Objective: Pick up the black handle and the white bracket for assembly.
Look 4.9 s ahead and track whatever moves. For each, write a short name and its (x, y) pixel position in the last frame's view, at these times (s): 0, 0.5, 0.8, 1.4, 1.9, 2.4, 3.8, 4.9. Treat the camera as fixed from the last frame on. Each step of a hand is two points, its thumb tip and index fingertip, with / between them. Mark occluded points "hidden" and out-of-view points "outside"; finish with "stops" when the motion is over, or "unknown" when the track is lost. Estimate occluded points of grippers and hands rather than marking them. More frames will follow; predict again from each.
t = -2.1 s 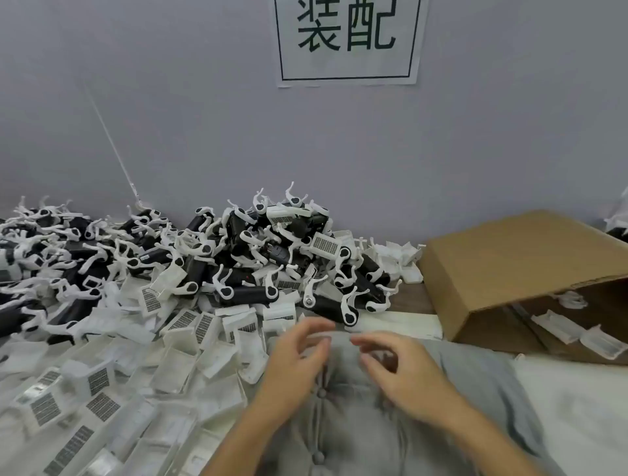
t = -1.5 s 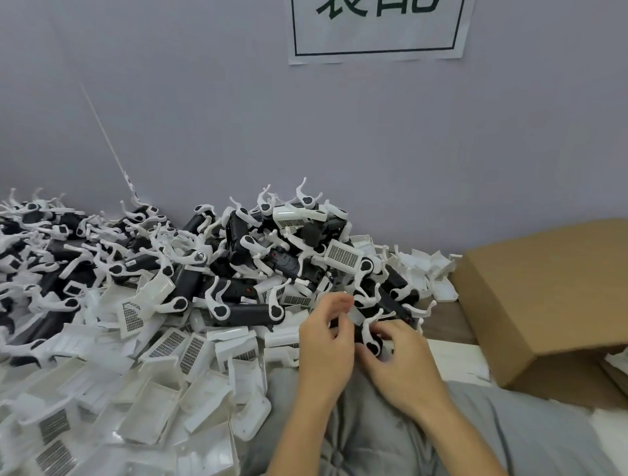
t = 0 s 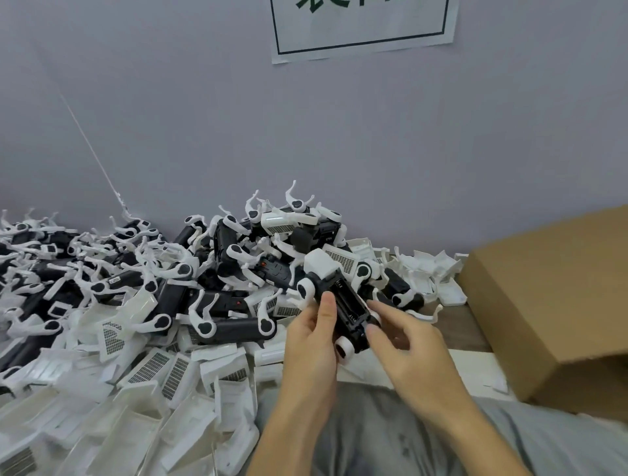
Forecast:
black toy body with white legs: (341, 305) (352, 311) (351, 311) (388, 316) (385, 315) (314, 302) (338, 307) (339, 308)
left hand: (329, 293)/(349, 299) (351, 294)/(364, 294) (348, 296)/(359, 297) (384, 336)/(396, 336) (382, 332)/(394, 313) (298, 290)/(327, 288) (326, 292)/(342, 291) (332, 294)/(345, 295)
right hand: (362, 324)/(350, 310) (339, 347)/(348, 325) (338, 350)/(345, 326) (367, 320)/(386, 274) (365, 308)/(385, 272) (411, 287)/(393, 277) (350, 341)/(337, 341) (350, 340)/(339, 345)

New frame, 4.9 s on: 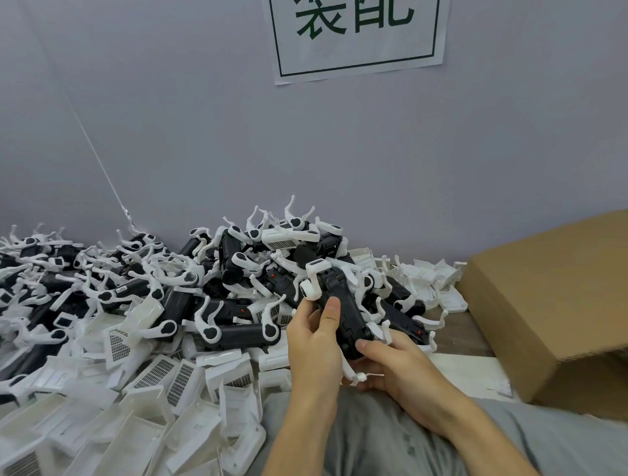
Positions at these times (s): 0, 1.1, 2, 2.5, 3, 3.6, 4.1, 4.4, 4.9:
black toy body with white legs: (341, 310) (343, 309) (344, 308) (339, 306) (359, 312) (306, 304) (320, 307) (332, 311) (353, 313)
white cover with grid pattern: (361, 363) (361, 363) (361, 363) (361, 363) (361, 363) (361, 363) (371, 361) (389, 336) (368, 298)
left hand: (334, 297)/(347, 297) (339, 292)/(346, 287) (340, 291)/(349, 290) (324, 287)/(332, 284) (344, 285)/(381, 293) (285, 282)/(316, 284) (304, 283)/(338, 290) (319, 285)/(351, 299) (342, 289)/(362, 302)
right hand: (353, 343)/(343, 348) (351, 336)/(344, 345) (357, 342)/(345, 332) (348, 313)/(336, 308) (361, 298)/(354, 289) (350, 358)/(382, 363) (385, 368)/(387, 353) (402, 338)/(417, 354) (347, 309)/(376, 303)

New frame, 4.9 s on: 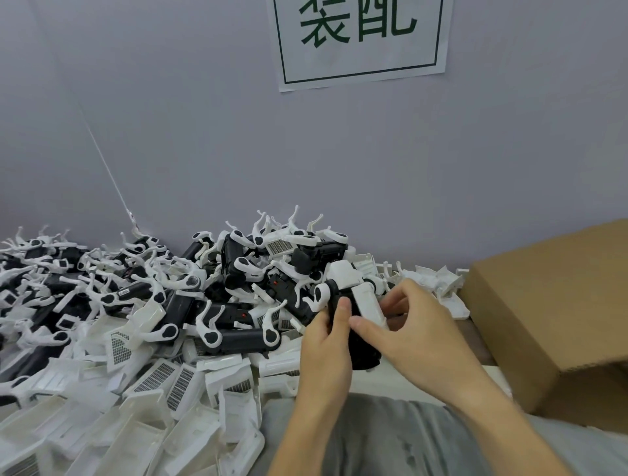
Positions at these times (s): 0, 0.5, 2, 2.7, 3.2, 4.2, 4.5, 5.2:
black toy body with white legs: (354, 320) (354, 319) (364, 331) (364, 326) (366, 324) (356, 307) (367, 295) (405, 319)
white cover with grid pattern: (368, 306) (358, 310) (360, 330) (361, 325) (365, 322) (358, 302) (369, 291) (422, 304)
left hand: (343, 295)/(363, 308) (338, 295)/(361, 302) (346, 297)/(371, 342) (353, 295)/(378, 338) (361, 303)/(382, 315) (349, 289)/(383, 295) (326, 286)/(373, 287) (381, 316)/(373, 284)
right hand: (347, 315)/(377, 310) (347, 316)/(373, 323) (368, 302)/(347, 320) (368, 295)/(347, 313) (369, 304)/(350, 306) (357, 302)/(365, 293) (356, 318)/(363, 277) (422, 315)/(395, 318)

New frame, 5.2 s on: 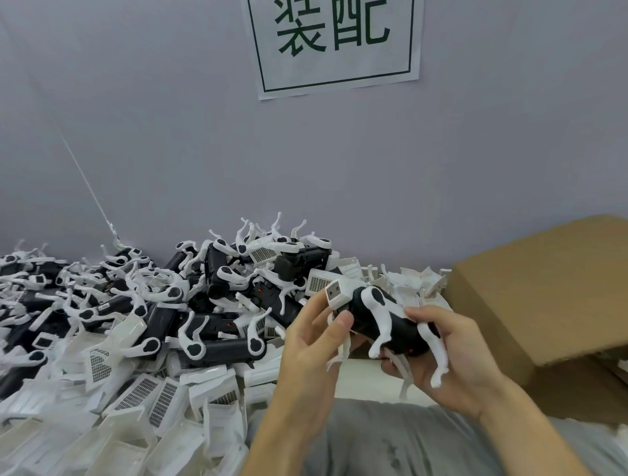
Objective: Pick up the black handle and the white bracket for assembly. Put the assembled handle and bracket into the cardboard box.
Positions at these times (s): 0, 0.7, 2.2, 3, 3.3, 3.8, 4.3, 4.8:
black toy body with white legs: (386, 322) (384, 326) (499, 266) hidden hidden hidden hidden hidden
black toy body with white legs: hidden (395, 331) (395, 331) (395, 331) (395, 331) (427, 321) (359, 308) (301, 311)
left hand: (362, 320)/(354, 289) (353, 318)/(364, 307) (403, 398)/(410, 407) (385, 382)/(397, 385) (371, 339)/(358, 331) (368, 339)/(379, 355) (377, 310)/(376, 300) (316, 300)/(315, 298)
right hand: (402, 317)/(377, 321) (404, 321)/(402, 300) (497, 271)/(481, 275) (421, 344)/(406, 329) (408, 345)/(416, 368) (469, 294)/(469, 327) (381, 333)/(372, 336) (363, 317)/(360, 338)

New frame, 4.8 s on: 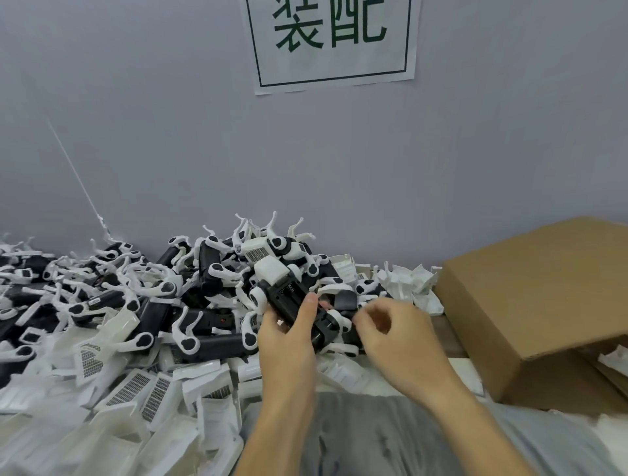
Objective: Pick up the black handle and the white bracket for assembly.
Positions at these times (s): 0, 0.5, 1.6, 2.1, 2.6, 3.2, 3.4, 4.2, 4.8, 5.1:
black toy body with white legs: (297, 306) (336, 308) (351, 308) (361, 313) (313, 306) (306, 309) (314, 300) (325, 304) stops
left hand: (311, 295)/(310, 294) (336, 299)/(341, 283) (356, 326)/(367, 319) (360, 336)/(372, 317) (290, 295)/(325, 294) (295, 280)/(326, 290) (298, 284)/(345, 289) (303, 294)/(328, 288) stops
right hand: (357, 313)/(353, 333) (315, 348)/(315, 314) (340, 310)/(358, 271) (349, 304)/(363, 280) (368, 306)/(352, 303) (334, 309)/(333, 316) (331, 313)/(325, 322) (331, 345)/(315, 317) (332, 344)/(316, 313) (329, 340)/(316, 309)

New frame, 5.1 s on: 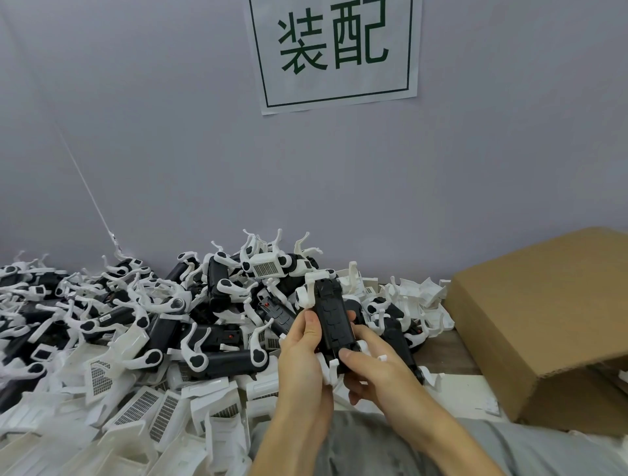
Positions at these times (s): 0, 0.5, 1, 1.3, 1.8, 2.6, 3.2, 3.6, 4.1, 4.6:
black toy body with white legs: (333, 319) (331, 322) (331, 321) (332, 321) (332, 324) (321, 320) (295, 324) (300, 328) (321, 336) (341, 330)
white cover with grid pattern: (363, 396) (363, 396) (363, 396) (363, 396) (363, 396) (363, 396) (363, 396) (357, 380) (394, 331) (361, 318)
left hand: (311, 309)/(336, 306) (310, 310)/(336, 304) (311, 312)/(336, 307) (310, 311)/(336, 306) (311, 310)/(335, 307) (300, 309)/(325, 307) (277, 308)/(287, 302) (314, 307)/(318, 311) (329, 311)/(336, 316) (344, 315)/(353, 308)
right hand: (338, 357)/(324, 325) (339, 368)/(324, 327) (338, 364)/(326, 322) (336, 360)/(324, 321) (341, 367)/(323, 325) (334, 361)/(321, 321) (334, 399)/(352, 416) (350, 396)/(355, 378) (377, 331)/(378, 309) (346, 318)/(367, 295)

